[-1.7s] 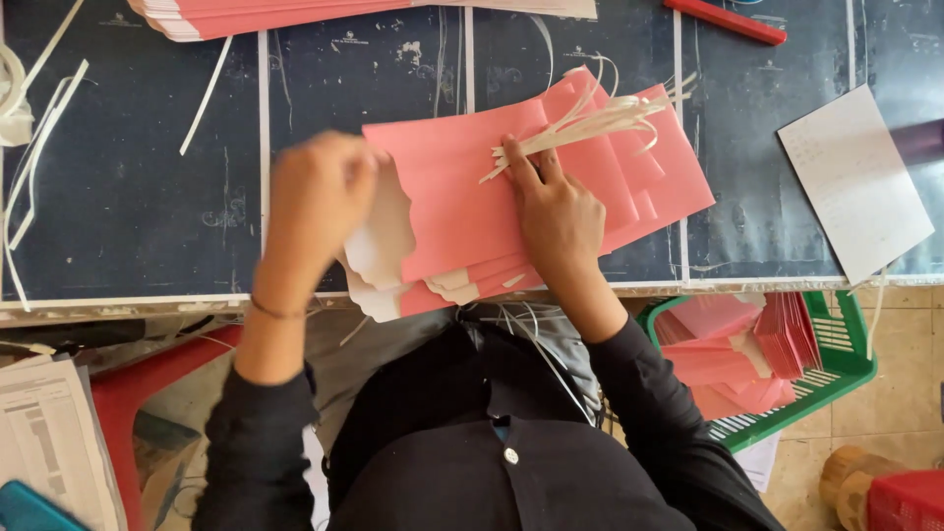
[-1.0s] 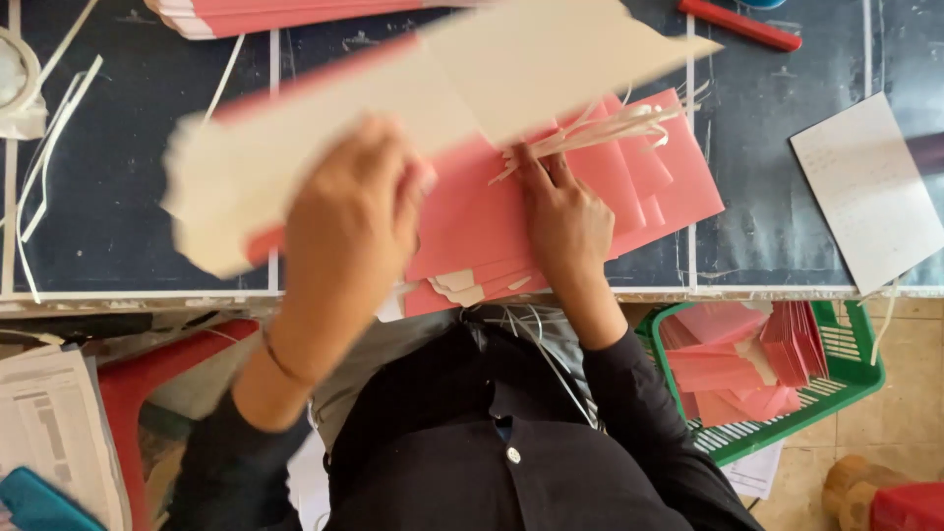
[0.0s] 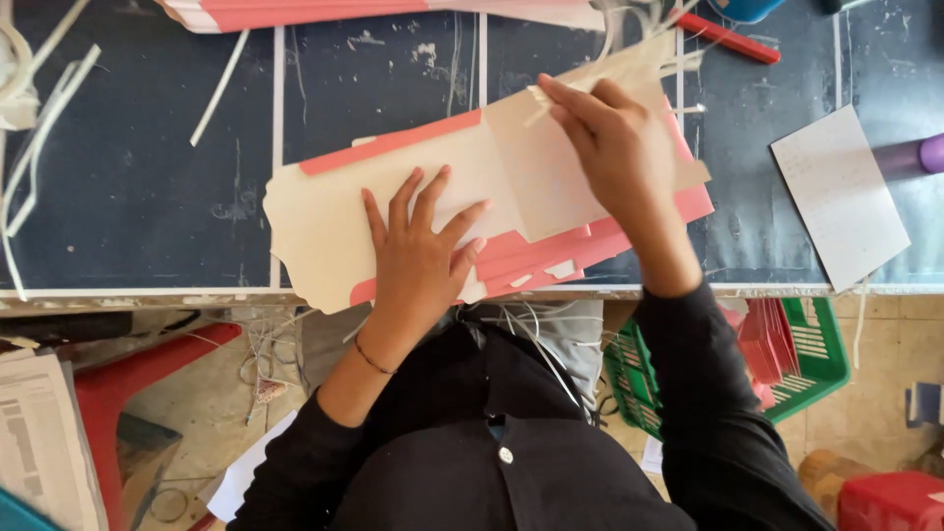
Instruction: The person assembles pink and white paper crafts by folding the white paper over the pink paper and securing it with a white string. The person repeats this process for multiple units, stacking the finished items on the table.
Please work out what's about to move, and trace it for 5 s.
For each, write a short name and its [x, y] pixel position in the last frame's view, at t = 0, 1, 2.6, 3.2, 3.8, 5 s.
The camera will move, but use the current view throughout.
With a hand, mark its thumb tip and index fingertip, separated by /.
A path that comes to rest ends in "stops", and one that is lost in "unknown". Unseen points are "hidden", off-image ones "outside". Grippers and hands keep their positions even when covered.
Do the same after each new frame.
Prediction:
bundle of white paper strips: [627, 66] hidden [606, 132] [735, 123] [574, 74] hidden
pink and white paper envelope: [484, 180] [504, 186] [459, 198] hidden hidden hidden
pink and white paper envelope: hidden hidden outside [500, 172] [490, 177] [502, 175]
left hand: [477, 243]/[486, 209] [443, 265]/[417, 168] outside [468, 241]/[456, 233] [474, 250]/[478, 201] [431, 264]/[419, 169]
right hand: [552, 117]/[541, 96] [920, 132]/[930, 128] [535, 167]/[534, 133] [711, 133]/[714, 126] [521, 119]/[511, 95] [906, 113]/[889, 117]

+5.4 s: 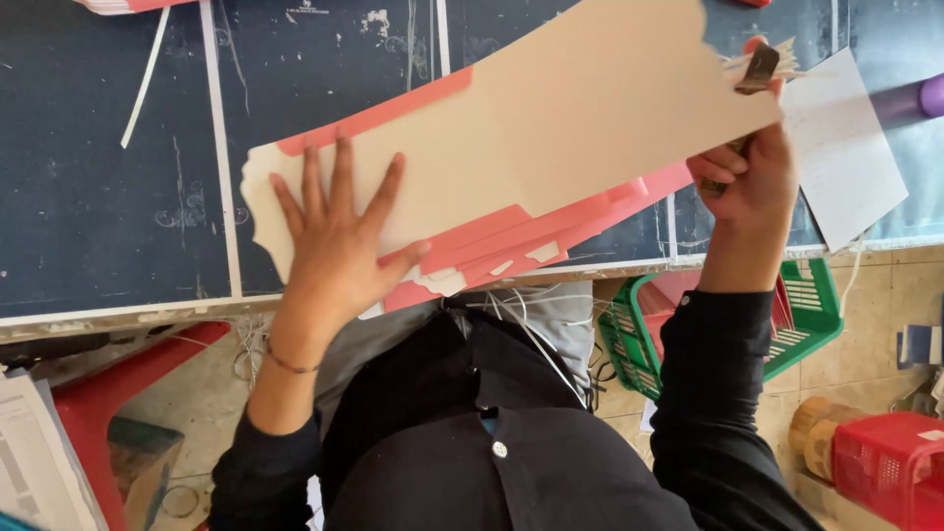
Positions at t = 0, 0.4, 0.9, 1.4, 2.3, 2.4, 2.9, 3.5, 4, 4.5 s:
bundle of white paper strips: [767, 66] [572, 73] [549, 91] [552, 91] [619, 80] [570, 89] [574, 76] [585, 178] [594, 172] [855, 123]
pink and white paper envelope: [494, 148] [421, 175] [413, 183] [416, 182] hidden hidden hidden hidden hidden hidden
left hand: [429, 249]/[403, 154] [463, 238]/[406, 149] [319, 144]/[236, 72] unknown
right hand: [769, 87]/[753, 49] [509, 130]/[496, 98] [491, 146]/[480, 112] [486, 155]/[476, 117] [560, 131]/[543, 98] [499, 145]/[484, 113] [542, 161]/[512, 127] [559, 251]/[529, 218] [561, 250]/[535, 213] [790, 165]/[777, 128]

